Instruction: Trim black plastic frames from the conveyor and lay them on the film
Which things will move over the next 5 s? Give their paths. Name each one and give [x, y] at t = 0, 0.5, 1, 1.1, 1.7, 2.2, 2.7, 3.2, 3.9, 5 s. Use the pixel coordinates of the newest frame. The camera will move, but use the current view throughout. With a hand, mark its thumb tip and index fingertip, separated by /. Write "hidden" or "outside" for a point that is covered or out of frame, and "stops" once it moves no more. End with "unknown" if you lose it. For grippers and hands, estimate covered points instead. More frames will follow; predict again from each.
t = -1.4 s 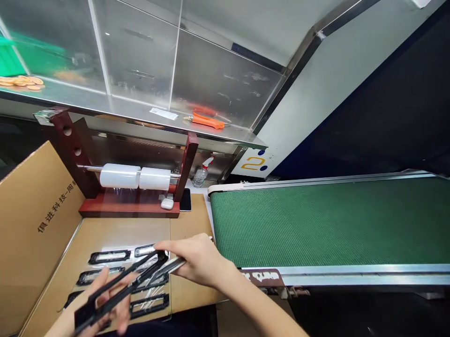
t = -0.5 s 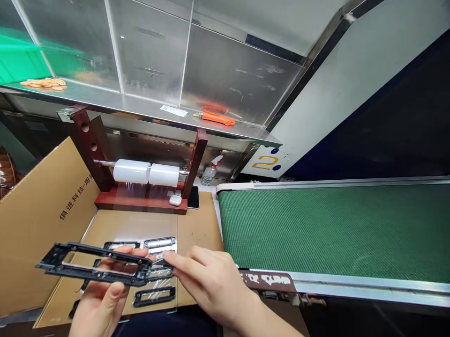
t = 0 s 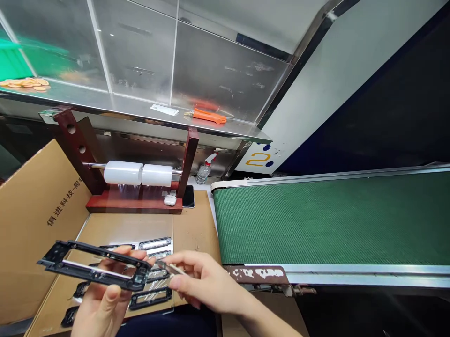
black plastic frame: [95, 265] [117, 257] [141, 235] [148, 225] [160, 228] [151, 222] [153, 223] [156, 219] [162, 226] [167, 184]
silver utility knife: [173, 269] [184, 287] [201, 243] [191, 247] [187, 259] [180, 256] [184, 257] [185, 244] [188, 251] [203, 272]
left hand: [115, 275]/[119, 247] [144, 263]/[136, 241] [155, 230]/[154, 217] [153, 219]/[159, 213] [136, 217]/[162, 205] [118, 218]/[156, 205] [124, 217]/[159, 209] [131, 209]/[159, 205] [155, 225]/[161, 214] [150, 204]/[149, 172]
right hand: [166, 283]/[156, 268] [176, 268]/[171, 261] [199, 243]/[192, 240] [193, 252]/[185, 244] [176, 256]/[178, 239] [185, 263]/[179, 250] [187, 261]/[180, 250] [191, 248]/[185, 239] [180, 248]/[179, 256] [198, 188]/[195, 174]

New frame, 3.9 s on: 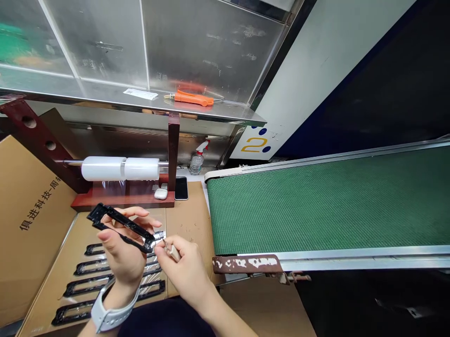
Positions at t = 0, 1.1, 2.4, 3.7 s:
black plastic frame: [122, 228] [124, 180] [93, 270] [148, 228]
silver utility knife: [169, 249] [184, 270] [184, 270] hidden
left hand: [102, 231]/[127, 214] [108, 204]/[106, 167] [64, 280]/[65, 246] [135, 212]/[139, 212]
right hand: [157, 248]/[157, 255] [160, 181]/[156, 165] [131, 282]/[130, 253] [160, 229]/[159, 222]

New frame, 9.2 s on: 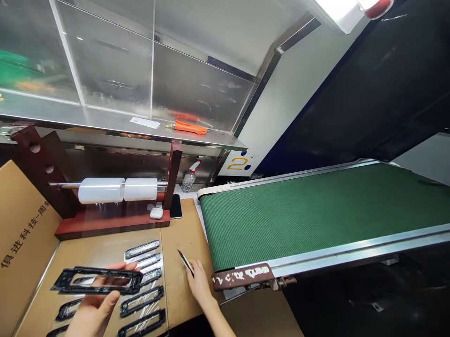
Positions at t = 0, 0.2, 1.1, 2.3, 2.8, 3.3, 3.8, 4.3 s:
black plastic frame: hidden [98, 280] [139, 268] [200, 223] [215, 214] [230, 219] [228, 221] [208, 231]
silver utility knife: [187, 263] [184, 271] [208, 266] [233, 246] [250, 230] [264, 226] [260, 228] [228, 245]
right hand: [191, 269]/[184, 262] [186, 274]/[179, 258] [217, 270]/[206, 263] [245, 252]/[224, 243] [259, 231]/[243, 226] [266, 230]/[252, 231] [261, 232]/[251, 230] [224, 254]/[221, 235]

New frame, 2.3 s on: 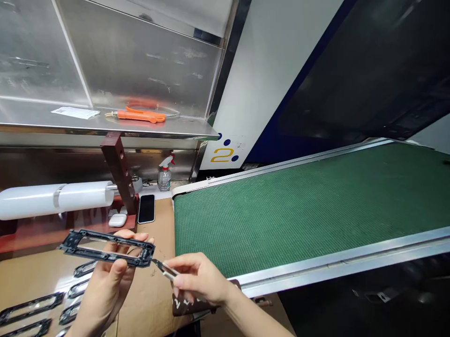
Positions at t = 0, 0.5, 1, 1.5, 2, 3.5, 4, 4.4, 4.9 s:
black plastic frame: [108, 248] [146, 229] [158, 238] [157, 240] [119, 260] outside outside outside outside
silver utility knife: [167, 271] [192, 247] [202, 245] [197, 248] [160, 270] hidden [154, 271] stops
left hand: [126, 254]/[124, 231] [142, 230]/[153, 222] [150, 238]/[162, 230] [148, 241]/[161, 231] [117, 261]/[136, 246] outside/[45, 327] outside outside outside
right hand: [171, 286]/[157, 267] [198, 252]/[184, 242] [197, 256]/[179, 256] [194, 256]/[178, 254] [141, 289]/[149, 258] outside/[64, 318] outside outside outside

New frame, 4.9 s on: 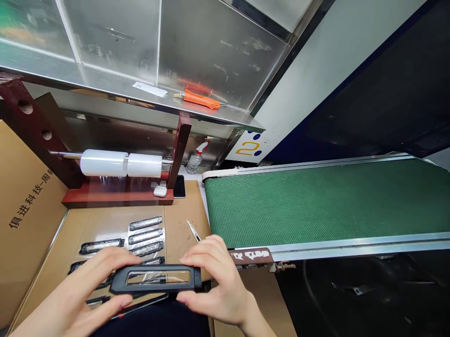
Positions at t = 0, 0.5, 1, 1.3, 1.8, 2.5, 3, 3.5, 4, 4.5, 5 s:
black plastic frame: [156, 278] [136, 313] [113, 235] [107, 235] stops
silver utility knife: [194, 231] [194, 231] [194, 231] [194, 231] [194, 231] [194, 231] [159, 272] [137, 281] [167, 272] [155, 261] [143, 257]
left hand: [122, 291]/[133, 262] [105, 324]/[127, 295] [87, 214]/[95, 215] [93, 215]/[100, 219] [100, 239]/[102, 228] [106, 244]/[106, 227] [120, 285]/[129, 262] [122, 291]/[129, 265] [122, 290]/[128, 265] [126, 271]/[130, 250] [127, 270]/[132, 249]
right hand: [174, 297]/[182, 265] [168, 312]/[164, 320] [124, 240]/[124, 231] [119, 238]/[119, 230] [118, 235]/[119, 228] [195, 240]/[193, 233] [170, 276]/[160, 267] [146, 283]/[138, 278] [174, 270]/[169, 270] [164, 263]/[157, 261] [151, 260]/[145, 258]

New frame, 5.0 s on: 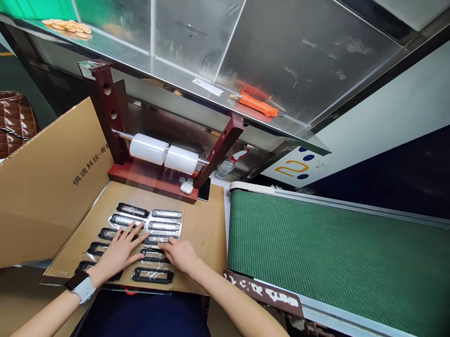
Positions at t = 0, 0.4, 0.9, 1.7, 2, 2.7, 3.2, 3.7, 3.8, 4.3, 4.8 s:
silver utility knife: [159, 245] [177, 249] [170, 237] [181, 235] [192, 233] [166, 218] [197, 225] [135, 215] [129, 213] [132, 213] [156, 219]
left hand: [141, 250]/[149, 232] [142, 250]/[149, 232] [145, 235]/[151, 219] [144, 234]/[151, 219] [147, 227]/[150, 213] [149, 221]/[154, 210] [145, 221]/[150, 208] [114, 214]/[118, 204] stops
right hand: [164, 251]/[159, 246] [185, 252]/[179, 248] [177, 240]/[172, 235] [187, 236]/[182, 234] [197, 234]/[191, 230] [173, 222]/[168, 218] [205, 226]/[199, 223] [139, 219]/[135, 214] [135, 217]/[131, 213] [138, 216]/[134, 213] [163, 221]/[160, 221]

